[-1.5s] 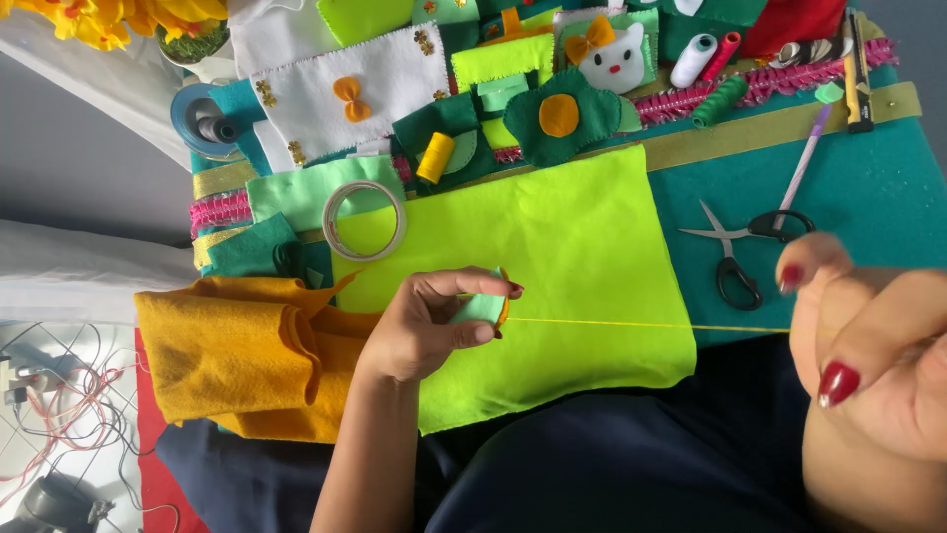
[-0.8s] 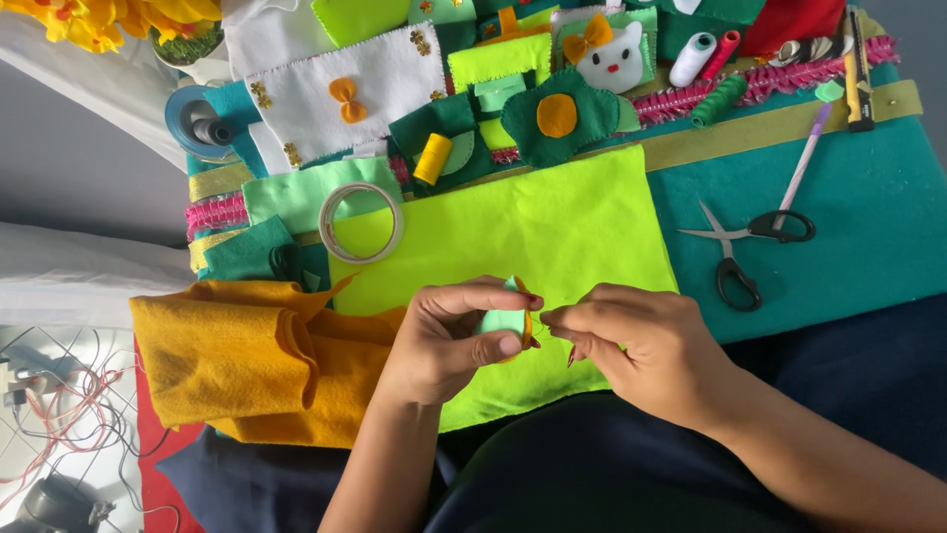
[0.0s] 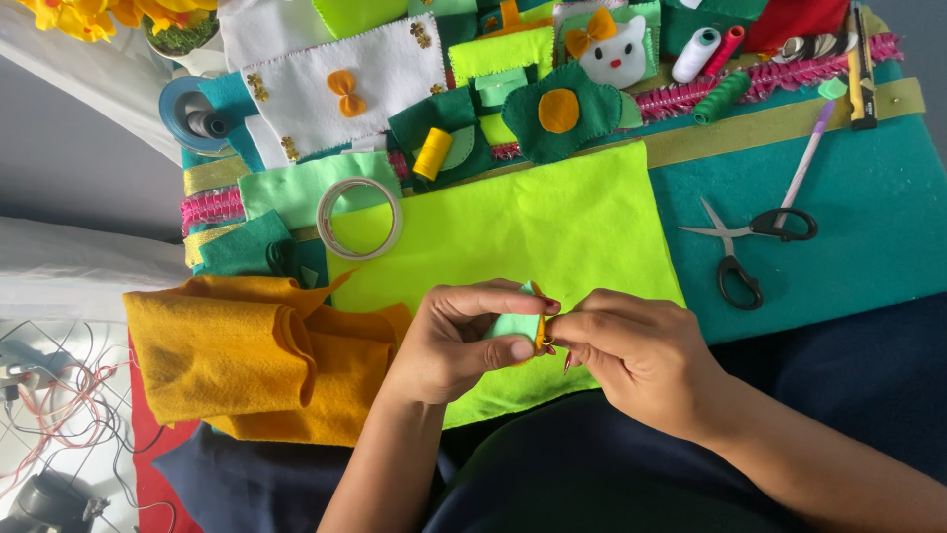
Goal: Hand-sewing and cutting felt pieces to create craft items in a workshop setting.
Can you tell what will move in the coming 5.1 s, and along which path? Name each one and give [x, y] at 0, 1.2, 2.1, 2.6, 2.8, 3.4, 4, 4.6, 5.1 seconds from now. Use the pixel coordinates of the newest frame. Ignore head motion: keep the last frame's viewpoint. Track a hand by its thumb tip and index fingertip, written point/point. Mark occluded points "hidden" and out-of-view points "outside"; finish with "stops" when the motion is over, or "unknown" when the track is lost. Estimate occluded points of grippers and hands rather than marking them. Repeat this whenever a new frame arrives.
mint green and orange felt piece: [521, 324] [519, 310] [519, 309] [519, 308] [516, 306] [499, 298] [495, 310] [521, 324] [527, 329]
sewing needle with yellow thread: [549, 329] hidden [561, 298] [556, 313] [572, 318] [690, 260] [929, 209] [555, 323] [555, 326]
left hand: [534, 354]/[538, 305] [546, 333]/[545, 287] [540, 335]/[541, 285] [541, 331]/[543, 278] [536, 330]/[539, 280] [514, 321]/[515, 275] [508, 336]/[521, 294] [523, 329]/[525, 304] [529, 337]/[529, 313]
right hand: [562, 323]/[546, 342] [555, 312]/[540, 297] [585, 275]/[566, 295] [573, 295]/[553, 312] [578, 326]/[566, 314] [666, 266]/[627, 271] [871, 209]/[825, 219] [576, 328]/[570, 324] [582, 323]/[565, 325]

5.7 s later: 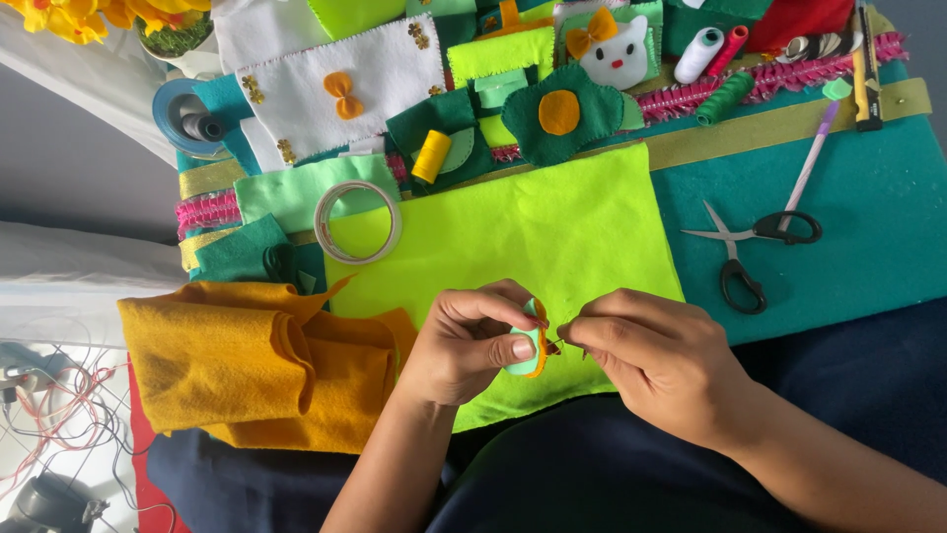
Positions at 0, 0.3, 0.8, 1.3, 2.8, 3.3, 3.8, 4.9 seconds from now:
mint green and orange felt piece: [528, 341] [535, 342] [535, 330] [525, 321] [506, 320] [500, 332] [518, 337] [533, 338]
sewing needle with yellow thread: [558, 338] [559, 339] [569, 329] [580, 318] [735, 254] outside [575, 335] [564, 328]
left hand: [531, 350]/[531, 328] [536, 347]/[538, 333] [552, 334]/[559, 304] [546, 328]/[550, 291] [525, 337]/[535, 314] [523, 359]/[533, 331] [531, 357]/[541, 322] [555, 355]/[559, 308]
right hand: [585, 329]/[569, 337] [581, 335]/[569, 339] [553, 355]/[540, 326] [605, 306]/[581, 321] [706, 283]/[683, 247] [881, 203]/[862, 205] [593, 343]/[576, 330] [574, 332]/[577, 327]

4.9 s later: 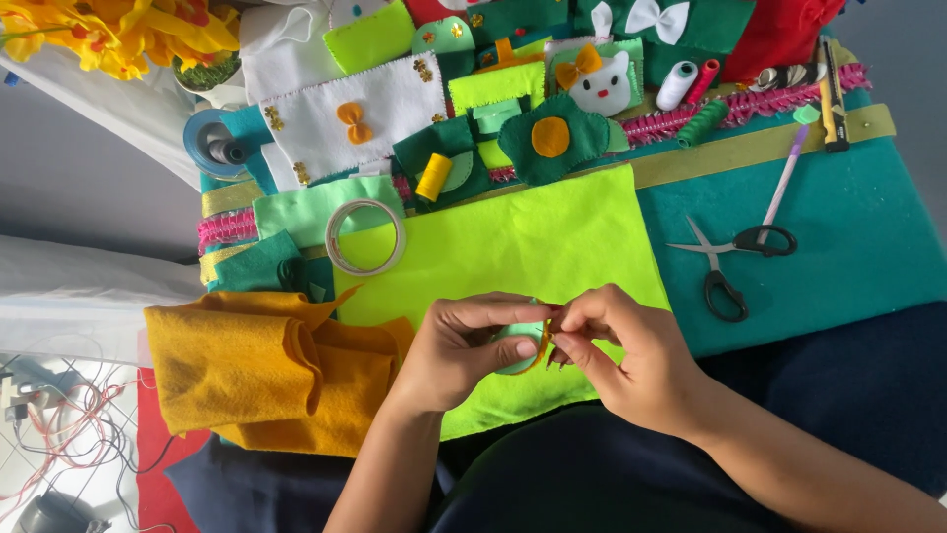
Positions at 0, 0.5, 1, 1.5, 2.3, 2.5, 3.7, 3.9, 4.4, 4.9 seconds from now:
sewing needle with yellow thread: [552, 332] [633, 303] [557, 323] [567, 327] [555, 340] [569, 334] [779, 227] [848, 200] [566, 334] [552, 336]
left hand: [544, 356]/[547, 313] [540, 348]/[529, 273] [538, 346]/[525, 270] [527, 348]/[521, 274] [536, 352]/[529, 279] [535, 352]/[529, 281] [524, 356]/[533, 291] [530, 367]/[546, 298] [534, 344]/[546, 298] [539, 352]/[537, 332]
right hand: [562, 336]/[563, 330] [611, 305]/[593, 313] [575, 312]/[570, 328] [575, 318]/[563, 326] [561, 337]/[564, 356] [577, 334]/[564, 336] [820, 208]/[774, 216] [870, 196]/[819, 211] [599, 349]/[580, 335] [565, 325]/[559, 342]

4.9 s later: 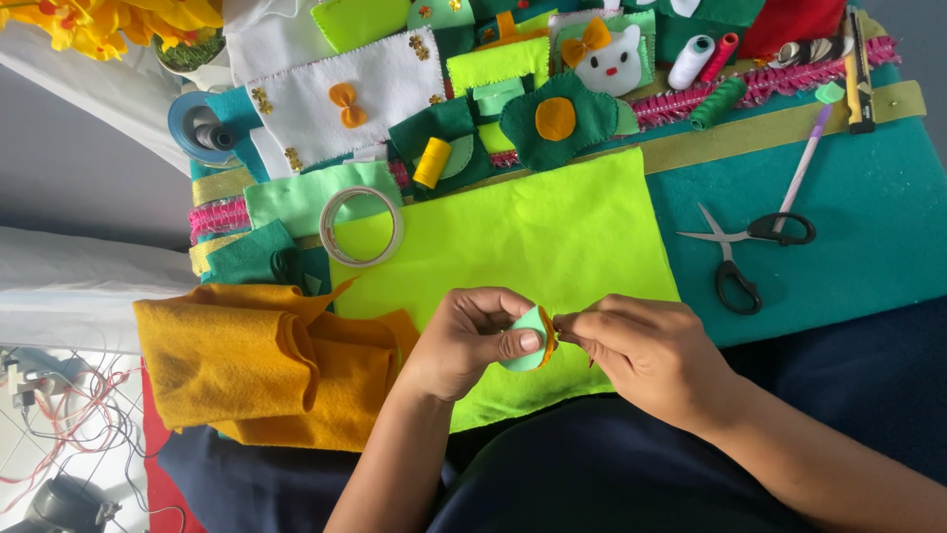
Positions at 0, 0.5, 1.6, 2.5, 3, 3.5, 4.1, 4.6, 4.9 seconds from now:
sewing needle with yellow thread: [558, 330] [561, 333] [560, 336] [570, 336] [621, 304] [643, 274] [604, 316] [560, 323] [561, 341]
left hand: [544, 345]/[542, 324] [545, 350]/[540, 331] [547, 352]/[540, 337] [553, 349]/[543, 336] [549, 332]/[542, 326] [536, 326]/[533, 324] [534, 333]/[536, 332] [532, 333]/[535, 336] [528, 327]/[532, 331]
right hand: [572, 318]/[565, 336] [571, 320]/[573, 345] [562, 325]/[565, 347] [582, 339]/[570, 334] [608, 305]/[592, 312] [630, 266]/[615, 276] [613, 301]/[598, 316] [588, 311]/[561, 342] [588, 327]/[566, 357]

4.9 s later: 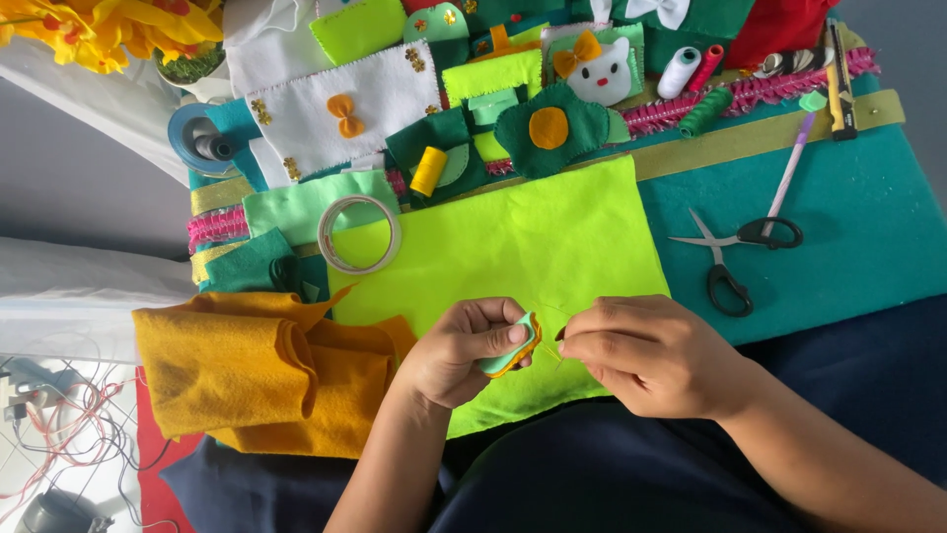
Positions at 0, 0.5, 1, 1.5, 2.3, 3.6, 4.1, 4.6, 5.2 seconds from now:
sewing needle with yellow thread: [558, 345] [560, 334] [770, 230] [734, 314] [568, 336] [552, 337] [552, 331] [544, 334] [559, 324]
left hand: [526, 333]/[529, 337] [529, 336]/[530, 340] [526, 342]/[533, 342] [532, 342]/[538, 340] [535, 337]/[535, 327] [539, 351]/[530, 319] [540, 352]/[532, 308] [544, 347]/[531, 300] [524, 326]/[521, 284]
right hand: [584, 331]/[563, 361] [580, 333]/[568, 339] [780, 228]/[753, 239] [740, 307]/[718, 305] [578, 333]/[565, 334] [552, 333]/[544, 343] [552, 336]/[546, 341] [552, 330]/[541, 336] [575, 310]/[561, 320]

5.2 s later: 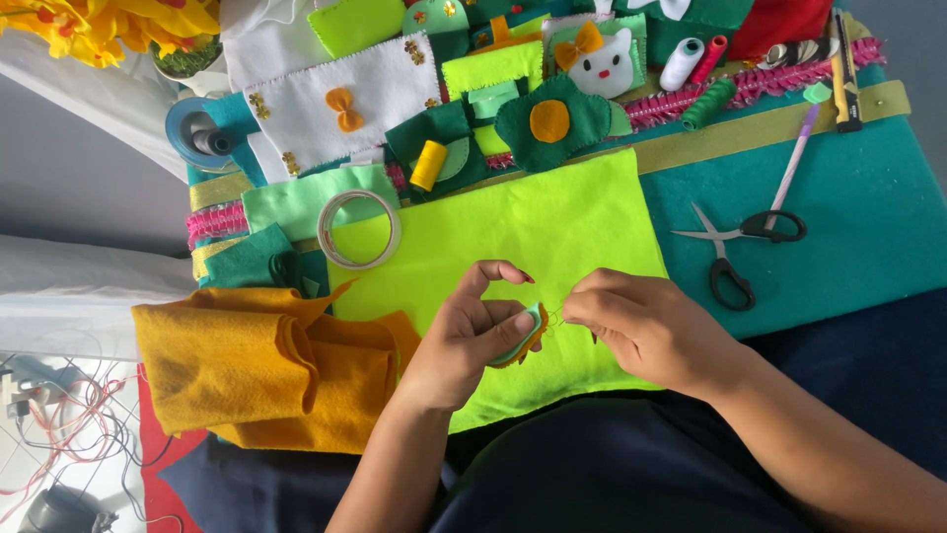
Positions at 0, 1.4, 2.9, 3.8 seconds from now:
mint green and orange felt piece: [519, 335] [500, 330] [486, 321] [506, 331]
sewing needle with yellow thread: [561, 318] [517, 282] [700, 279] [612, 316]
left hand: [526, 321]/[523, 279] [508, 322]/[508, 281] [496, 314]/[494, 286] [518, 318]/[522, 315]
right hand: [577, 305]/[563, 314] [562, 314]/[520, 286] [670, 296]/[645, 296] [620, 319]/[602, 295]

